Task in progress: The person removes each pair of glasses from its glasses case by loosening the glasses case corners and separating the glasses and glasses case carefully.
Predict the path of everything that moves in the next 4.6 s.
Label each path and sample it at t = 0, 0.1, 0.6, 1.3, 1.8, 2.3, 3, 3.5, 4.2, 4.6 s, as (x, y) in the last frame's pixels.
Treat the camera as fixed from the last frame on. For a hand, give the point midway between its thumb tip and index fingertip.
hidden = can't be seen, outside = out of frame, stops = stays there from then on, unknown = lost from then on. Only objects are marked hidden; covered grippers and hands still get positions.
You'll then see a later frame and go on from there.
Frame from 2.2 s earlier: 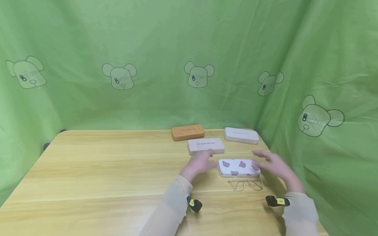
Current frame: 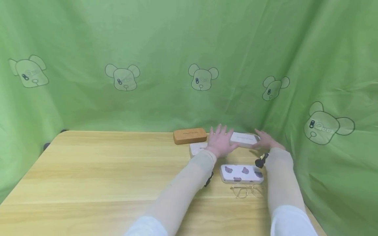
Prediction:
plain white glasses case with pink lining: (244, 140) (244, 139) (243, 140) (243, 141) (244, 141) (243, 141) (240, 141) (233, 145) (219, 148) (212, 151)
left hand: (245, 135) (246, 136) (243, 138) (242, 139) (242, 140) (240, 140) (236, 141) (230, 143) (215, 147) (207, 150)
right hand: (261, 138) (260, 138) (259, 141) (259, 142) (262, 141) (259, 140) (258, 140) (252, 144) (238, 147) (231, 150)

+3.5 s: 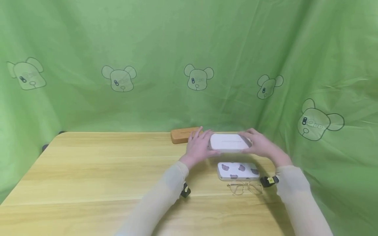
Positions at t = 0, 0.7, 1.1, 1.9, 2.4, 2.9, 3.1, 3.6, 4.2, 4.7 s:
plain white glasses case with pink lining: (229, 143) (215, 146) (208, 149) (200, 159) (198, 166) (198, 169) stops
left hand: (226, 142) (211, 145) (203, 148) (196, 158) (195, 166) (194, 170) (195, 170) (195, 171) (195, 168) (196, 171)
right hand: (248, 142) (234, 145) (227, 148) (218, 158) (216, 165) (215, 167) (216, 168) (215, 168) (212, 165) (208, 168)

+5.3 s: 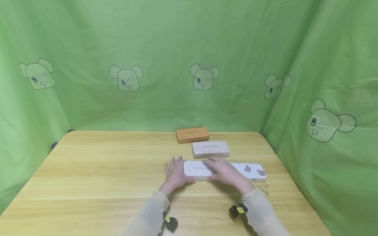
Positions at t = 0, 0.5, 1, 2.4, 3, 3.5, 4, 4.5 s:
right hand: (214, 168) (215, 167) (216, 162) (216, 154) (221, 150) (215, 159) (212, 165) (212, 166)

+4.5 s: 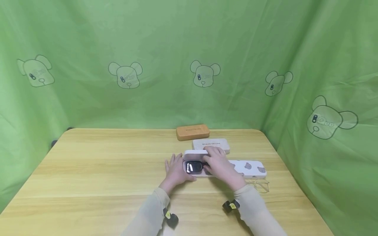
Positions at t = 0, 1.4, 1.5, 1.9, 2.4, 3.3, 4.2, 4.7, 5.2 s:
black sunglasses: (203, 167) (203, 167) (204, 166) (207, 164) (210, 163) (216, 172) (215, 182) stops
right hand: (212, 163) (213, 165) (214, 164) (217, 163) (220, 162) (226, 170) (225, 179) stops

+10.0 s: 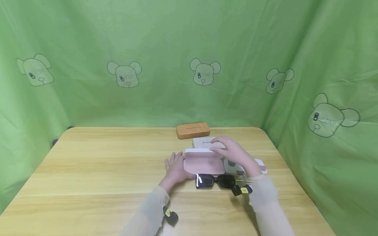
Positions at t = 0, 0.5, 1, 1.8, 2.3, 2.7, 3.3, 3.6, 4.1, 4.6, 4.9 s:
right hand: (219, 145) (220, 146) (219, 147) (219, 150) (219, 153) (219, 154) (220, 155) (220, 156) (220, 157) (221, 159) (220, 160)

